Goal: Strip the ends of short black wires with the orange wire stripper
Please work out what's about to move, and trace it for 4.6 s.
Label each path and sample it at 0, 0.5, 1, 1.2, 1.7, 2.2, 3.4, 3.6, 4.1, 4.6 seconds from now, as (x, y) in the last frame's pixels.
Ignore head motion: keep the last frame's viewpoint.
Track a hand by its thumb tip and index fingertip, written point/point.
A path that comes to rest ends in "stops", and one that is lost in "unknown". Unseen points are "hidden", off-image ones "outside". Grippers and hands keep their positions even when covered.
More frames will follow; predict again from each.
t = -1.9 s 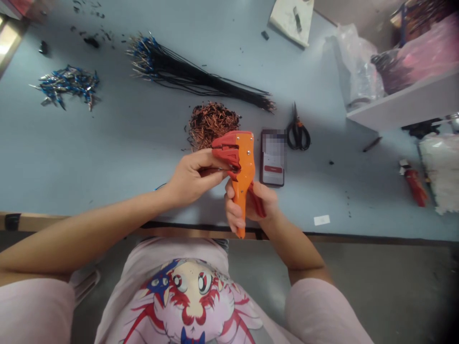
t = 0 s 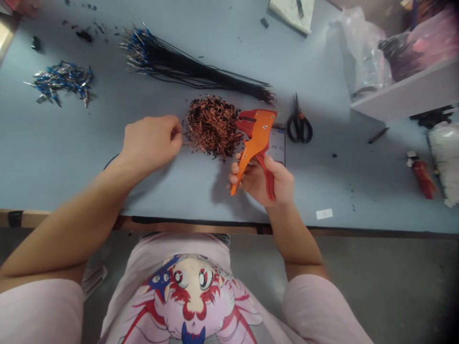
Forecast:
orange and red wire stripper: (257, 146) (255, 147) (242, 156) (240, 158) (239, 161) (241, 161) (244, 154) (219, 171) (215, 185) (211, 186)
short black wire with blue terminal: (142, 147) (154, 143) (165, 137) (169, 140) (172, 143) (173, 146) (153, 124) (153, 120) (183, 153) (173, 147)
left hand: (180, 137)/(179, 137) (184, 133)/(190, 131) (201, 133)/(198, 137) (202, 138)/(202, 141) (201, 141)/(203, 144) (203, 143)/(203, 148) (177, 116)/(180, 124) (171, 110)/(174, 118) (216, 166)/(211, 169) (205, 156)/(202, 161)
right hand: (261, 152)/(240, 158) (257, 155)/(237, 160) (239, 180)/(225, 175) (237, 182)/(224, 177) (236, 182)/(226, 183) (238, 174)/(239, 188) (243, 172)/(228, 174) (222, 191)/(221, 173) (228, 178)/(231, 171) (251, 180)/(253, 191)

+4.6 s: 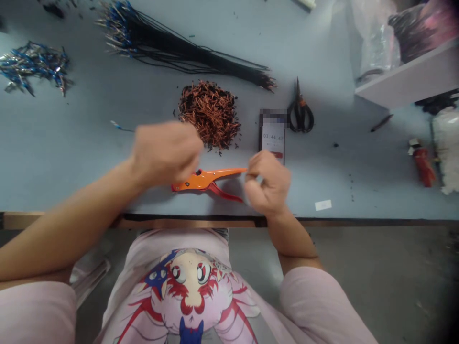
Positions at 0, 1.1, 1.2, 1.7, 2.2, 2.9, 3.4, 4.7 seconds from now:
orange and red wire stripper: (205, 181) (203, 180) (208, 173) (242, 153) (244, 157) (242, 161) (243, 160) (205, 188)
short black wire with blue terminal: (161, 140) (147, 110) (142, 106) (162, 128) (173, 137) (172, 140) (173, 142) (178, 154)
left hand: (198, 149)/(195, 154) (170, 106)/(170, 109) (169, 100)/(165, 103) (193, 118)/(188, 125) (203, 135)/(204, 138) (202, 140)/(203, 145) (201, 141)/(201, 146) (211, 164)/(205, 168)
right hand: (248, 174)/(250, 186) (217, 194)/(215, 174) (223, 188)/(219, 169) (239, 173)/(227, 161) (239, 171)/(226, 169) (236, 169)/(230, 176) (238, 166)/(234, 178) (235, 171)/(230, 177)

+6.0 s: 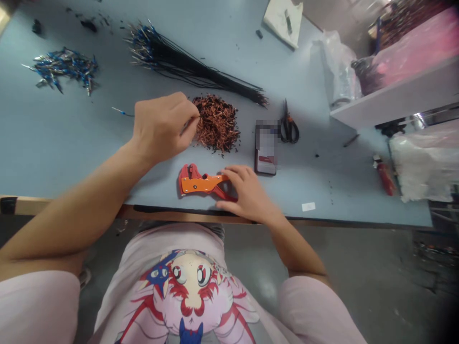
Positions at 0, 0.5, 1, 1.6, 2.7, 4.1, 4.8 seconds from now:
orange and red wire stripper: (209, 183) (251, 139) (237, 149) (241, 149) (242, 150) (211, 178) (211, 178)
short black wire with blue terminal: (162, 117) (168, 104) (184, 137) (188, 136) (187, 140) (190, 148) (158, 100)
left hand: (196, 119)/(195, 124) (189, 102)/(186, 106) (208, 132)/(205, 134) (211, 131)/(210, 134) (208, 136)/(208, 143) (222, 159)/(217, 162) (185, 105)/(183, 108)
right hand: (216, 197)/(221, 171) (248, 165)/(236, 152) (238, 159)/(223, 162) (241, 162)/(225, 165) (236, 159)/(233, 173) (235, 163)/(230, 161) (256, 148)/(251, 148)

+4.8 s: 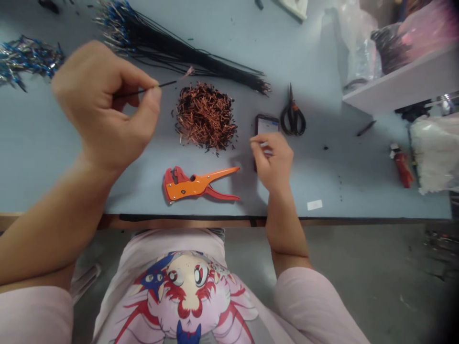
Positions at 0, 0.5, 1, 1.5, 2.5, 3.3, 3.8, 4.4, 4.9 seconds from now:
orange and red wire stripper: (199, 185) (199, 185) (200, 184) (243, 138) (234, 155) (230, 156) (243, 141) (241, 140) (234, 144)
short black wire with blue terminal: (125, 95) (161, 125) (147, 109) (170, 132) (184, 157) (182, 158) (161, 148) (125, 124) (134, 123)
left hand: (162, 99)/(160, 103) (189, 118)/(188, 123) (175, 103)/(172, 108) (195, 122)/(192, 127) (220, 158)/(224, 155) (219, 159)/(226, 158) (201, 143)/(206, 144) (190, 127)/(186, 130) (180, 106)/(182, 118)
right hand: (255, 145)/(249, 145) (225, 165)/(222, 147) (212, 193)/(207, 174) (252, 147)/(220, 151) (249, 163)/(218, 177) (240, 154)/(229, 181) (255, 141)/(228, 156) (231, 173)/(233, 154) (231, 173)/(226, 158)

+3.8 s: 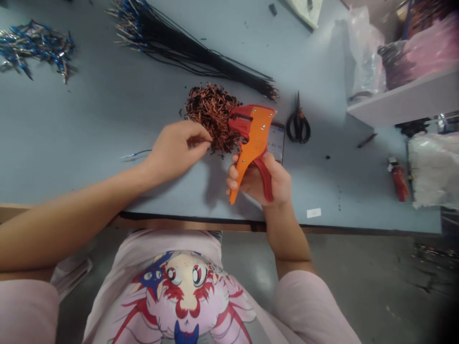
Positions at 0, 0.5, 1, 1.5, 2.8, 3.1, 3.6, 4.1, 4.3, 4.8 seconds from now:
orange and red wire stripper: (255, 147) (254, 147) (245, 150) (247, 149) (313, 148) (285, 146) (269, 144) (244, 153) (245, 155) (240, 160)
short black wire with blue terminal: (168, 147) (133, 121) (143, 121) (157, 141) hidden hidden (161, 134) (170, 132) stops
left hand: (208, 145)/(212, 147) (199, 128)/(194, 131) (191, 107)/(190, 119) (199, 133)/(195, 140) (219, 170)/(202, 173) (215, 156)/(202, 157) (195, 136)/(197, 132) (201, 132)/(205, 136) (202, 134)/(209, 136) (202, 135)/(208, 137)
right hand: (264, 147)/(235, 161) (238, 178)/(239, 158) (238, 178)/(232, 161) (239, 178)/(234, 160) (285, 172)/(264, 152) (261, 171)/(250, 153) (258, 174)/(241, 152) (239, 178)/(224, 166) (239, 185)/(224, 170) (234, 187)/(223, 177)

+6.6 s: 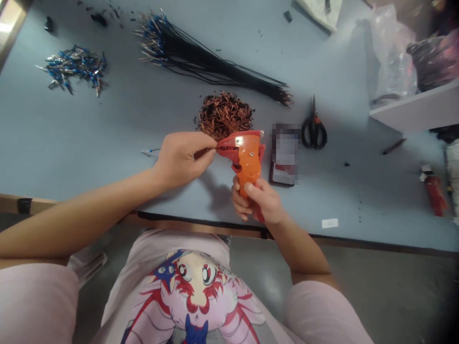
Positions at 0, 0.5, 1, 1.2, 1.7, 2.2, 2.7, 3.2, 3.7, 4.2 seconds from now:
left hand: (212, 149)/(214, 155) (214, 146)/(216, 150) (216, 145)/(220, 147) (216, 146)/(219, 150) (213, 147)/(213, 155) (214, 147)/(214, 155) (215, 147)/(215, 152) (213, 149)/(215, 151) (213, 151)/(211, 156) (210, 147)/(210, 152)
right hand: (244, 183)/(242, 192) (251, 193)/(230, 185) (251, 190)/(232, 187) (250, 192)/(231, 190) (246, 188)/(236, 192) (253, 192)/(235, 190) (251, 190)/(235, 191) (249, 190)/(236, 192) (247, 187)/(239, 193) (260, 199)/(233, 184)

